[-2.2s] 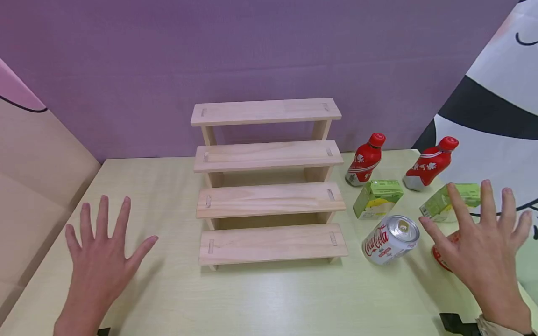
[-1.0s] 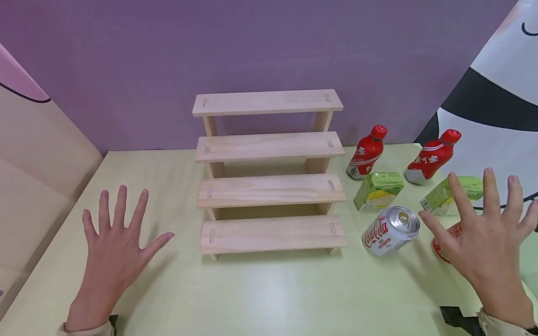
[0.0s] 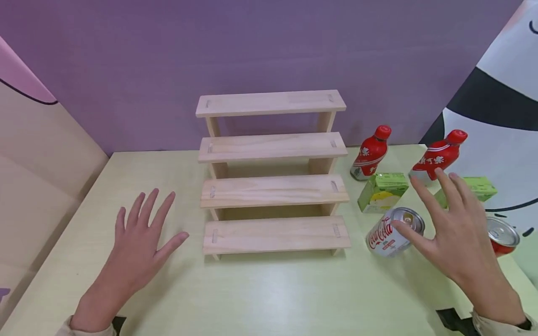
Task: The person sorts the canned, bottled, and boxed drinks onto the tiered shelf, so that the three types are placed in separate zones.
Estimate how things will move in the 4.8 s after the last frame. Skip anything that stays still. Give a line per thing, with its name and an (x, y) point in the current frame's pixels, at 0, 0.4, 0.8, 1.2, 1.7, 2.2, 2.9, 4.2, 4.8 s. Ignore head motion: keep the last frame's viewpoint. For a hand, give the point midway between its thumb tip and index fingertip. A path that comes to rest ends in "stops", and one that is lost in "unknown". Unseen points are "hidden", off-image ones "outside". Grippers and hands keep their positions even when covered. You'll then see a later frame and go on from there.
white Coca-Cola can: (393, 232) (393, 232) (393, 232) (393, 232) (391, 234) (393, 235) (399, 222) (371, 180) (344, 157)
left hand: (194, 213) (210, 229) (216, 231) (223, 233) (220, 231) (222, 241) stops
right hand: (407, 200) (395, 214) (392, 218) (390, 219) (392, 223) (393, 226) (399, 219) (376, 174) (349, 151)

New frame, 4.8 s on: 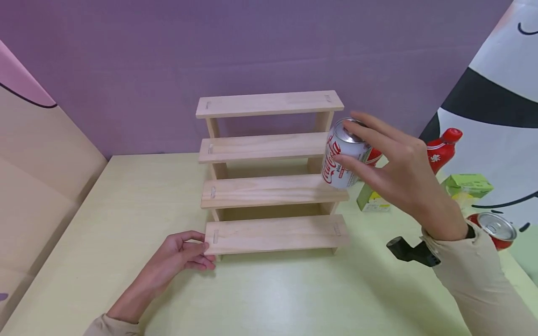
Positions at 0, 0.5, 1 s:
white Coca-Cola can: (344, 154) (318, 134) (284, 108)
right hand: (348, 149) (319, 125) (287, 97)

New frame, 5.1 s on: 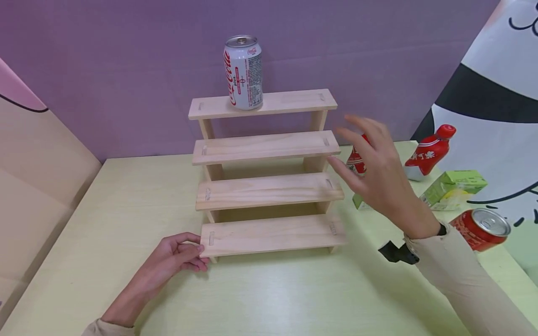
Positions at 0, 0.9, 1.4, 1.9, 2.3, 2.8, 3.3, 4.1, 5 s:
red Coca-Cola can: (476, 231) (476, 231) (476, 231) (476, 231) (476, 231) (476, 231) (465, 234) (465, 234) (464, 220)
right hand: (340, 148) (372, 191) (395, 199) (437, 193) (463, 194) (468, 204) (465, 210) (463, 213) (466, 200)

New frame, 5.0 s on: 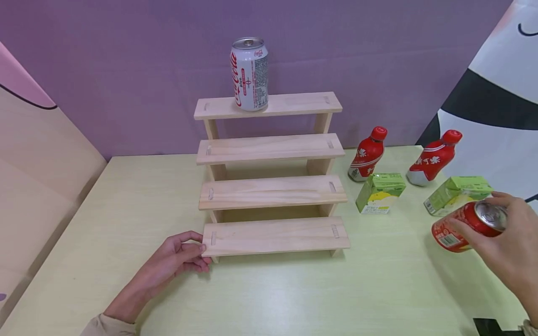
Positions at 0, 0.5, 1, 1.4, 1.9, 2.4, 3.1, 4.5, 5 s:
red Coca-Cola can: (469, 226) (467, 215) (460, 211) (453, 200) (434, 186) (412, 170) (385, 143) (322, 87) (310, 74)
right hand: (471, 206) (467, 195) (457, 193) (446, 186) (429, 175) (408, 160) (380, 132) (318, 70) (308, 55)

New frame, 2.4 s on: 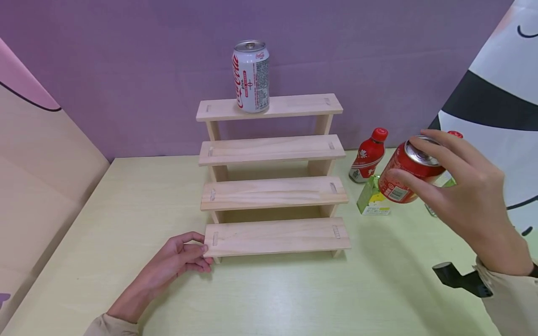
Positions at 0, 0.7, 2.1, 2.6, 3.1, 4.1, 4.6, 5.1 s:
red Coca-Cola can: (412, 170) (386, 144) (323, 89) (312, 76) stops
right hand: (408, 161) (381, 133) (318, 72) (309, 57) (307, 55) (329, 60) (346, 80) (349, 102)

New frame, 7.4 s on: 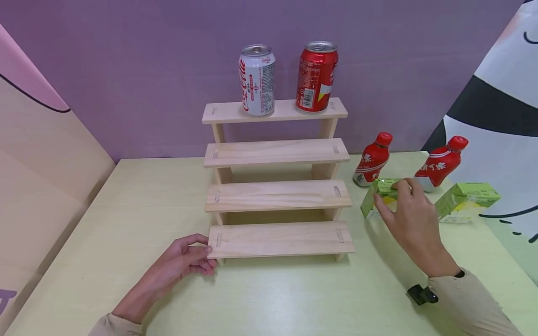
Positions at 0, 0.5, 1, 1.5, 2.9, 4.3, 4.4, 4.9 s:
green juice carton: (385, 199) (385, 199) (385, 198) (387, 187) (380, 170) (285, 137) (279, 133) (269, 126)
right hand: (391, 193) (391, 193) (391, 190) (395, 178) (395, 156) (295, 122) (290, 118) (275, 112)

